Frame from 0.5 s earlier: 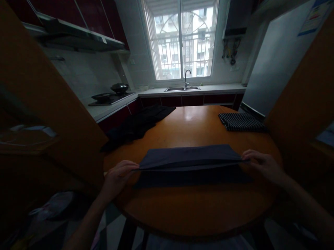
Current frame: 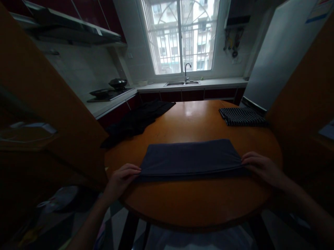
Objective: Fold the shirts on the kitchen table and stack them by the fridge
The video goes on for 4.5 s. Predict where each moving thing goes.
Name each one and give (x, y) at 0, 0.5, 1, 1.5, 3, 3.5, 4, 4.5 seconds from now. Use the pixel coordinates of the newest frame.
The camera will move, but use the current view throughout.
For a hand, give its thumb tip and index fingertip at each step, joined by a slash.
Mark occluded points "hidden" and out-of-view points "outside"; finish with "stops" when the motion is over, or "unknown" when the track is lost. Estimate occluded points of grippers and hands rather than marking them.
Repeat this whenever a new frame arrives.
left hand: (138, 174)/(140, 174) (138, 177)/(142, 177) (180, 147)/(183, 139) (192, 156)/(192, 144) (187, 172)/(187, 156) (156, 156)/(150, 146) (147, 159)/(149, 152) (151, 160)/(152, 154)
right hand: (245, 165)/(243, 167) (246, 169)/(243, 170) (207, 141)/(202, 134) (195, 152)/(199, 142) (194, 163)/(195, 150) (194, 163)/(194, 150) (185, 159)/(184, 148) (183, 157)/(183, 147)

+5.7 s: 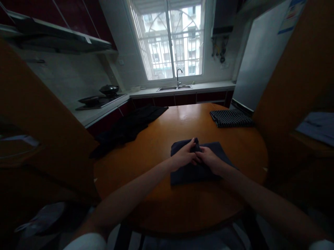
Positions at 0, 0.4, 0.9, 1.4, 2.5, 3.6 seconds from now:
blue-gray shirt: (199, 164) (207, 157) (211, 161) (208, 162) (208, 163) (208, 158)
left hand: (196, 156)/(195, 137) (198, 149)/(202, 140) (207, 155)/(211, 148) (207, 156)/(210, 148) (197, 145)/(198, 141) (225, 196)/(235, 182)
right hand: (193, 154)/(191, 152) (211, 145)/(205, 139) (221, 151)/(216, 143) (214, 145)/(211, 138) (211, 150)/(211, 141) (219, 150)/(223, 152)

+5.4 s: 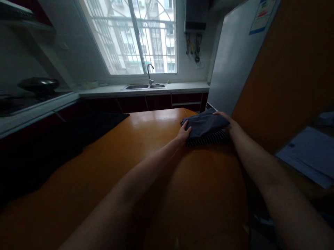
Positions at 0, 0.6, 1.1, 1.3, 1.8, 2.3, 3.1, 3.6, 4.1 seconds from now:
blue-gray shirt: (206, 124) (201, 133) (203, 131) stops
black polo shirt: (57, 142) (57, 142) (57, 142) (57, 142) (57, 142) (57, 142) (70, 150) (71, 154) (88, 150)
left hand: (192, 127)/(188, 121) (196, 129)/(196, 122) (197, 131)/(195, 126) (178, 127)/(179, 124) (141, 144)/(145, 139) (112, 160)/(118, 158) (90, 160)/(95, 157) (70, 151)/(76, 148) (27, 170)/(26, 168)
right hand: (213, 116)/(211, 118) (199, 123)/(198, 118) (211, 125)/(215, 125) (220, 129)/(219, 128) (190, 152)/(187, 145) (136, 155)/(137, 154) (133, 159)/(133, 157) stops

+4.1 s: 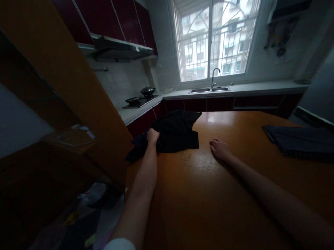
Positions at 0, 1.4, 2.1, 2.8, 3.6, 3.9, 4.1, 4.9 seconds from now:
black polo shirt: (175, 132) (201, 132) (213, 152) (216, 152) (232, 157) (233, 157) (226, 154) (231, 163)
left hand: (158, 134)/(157, 133) (203, 139)/(204, 136) (215, 144)/(219, 142) (199, 139)/(202, 137) (193, 172)/(200, 159) (192, 151)/(197, 152) (175, 138)/(181, 136) (188, 144)/(190, 146)
right hand: (212, 146)/(210, 145) (216, 142)/(214, 138) (233, 154)/(231, 160) (255, 149)/(249, 144) (272, 152)/(270, 151) (266, 157)/(264, 154) (263, 156)/(261, 152) (245, 204)/(243, 207)

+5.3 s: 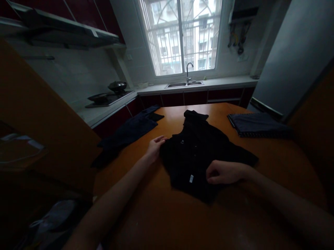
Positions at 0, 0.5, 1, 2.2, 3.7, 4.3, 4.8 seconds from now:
black polo shirt: (201, 151) (200, 151) (201, 150) (204, 164) (191, 153) (189, 153) (188, 159)
left hand: (165, 140)/(164, 136) (157, 142)/(161, 142) (183, 175)/(189, 173) (189, 124)/(188, 123) (142, 155)/(140, 155) (129, 150)/(126, 151) (147, 189)/(156, 178)
right hand: (210, 183)/(210, 186) (211, 182)/(205, 181) (216, 196)/(210, 192) (221, 103)/(219, 104) (232, 154)/(232, 148) (249, 147)/(249, 150) (238, 186)/(231, 180)

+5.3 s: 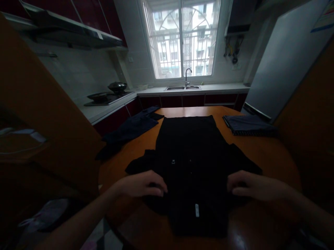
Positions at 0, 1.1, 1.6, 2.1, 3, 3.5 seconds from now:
left hand: (164, 188)/(166, 191) (166, 121)/(165, 117) (165, 122)/(167, 119) (177, 122)/(177, 116) (179, 122)/(177, 120) (179, 122)/(177, 120)
right hand: (231, 188)/(229, 191) (203, 121)/(206, 121) (212, 117)/(214, 116) (201, 117)/(203, 115) (210, 115)/(214, 116) (211, 115)/(211, 114)

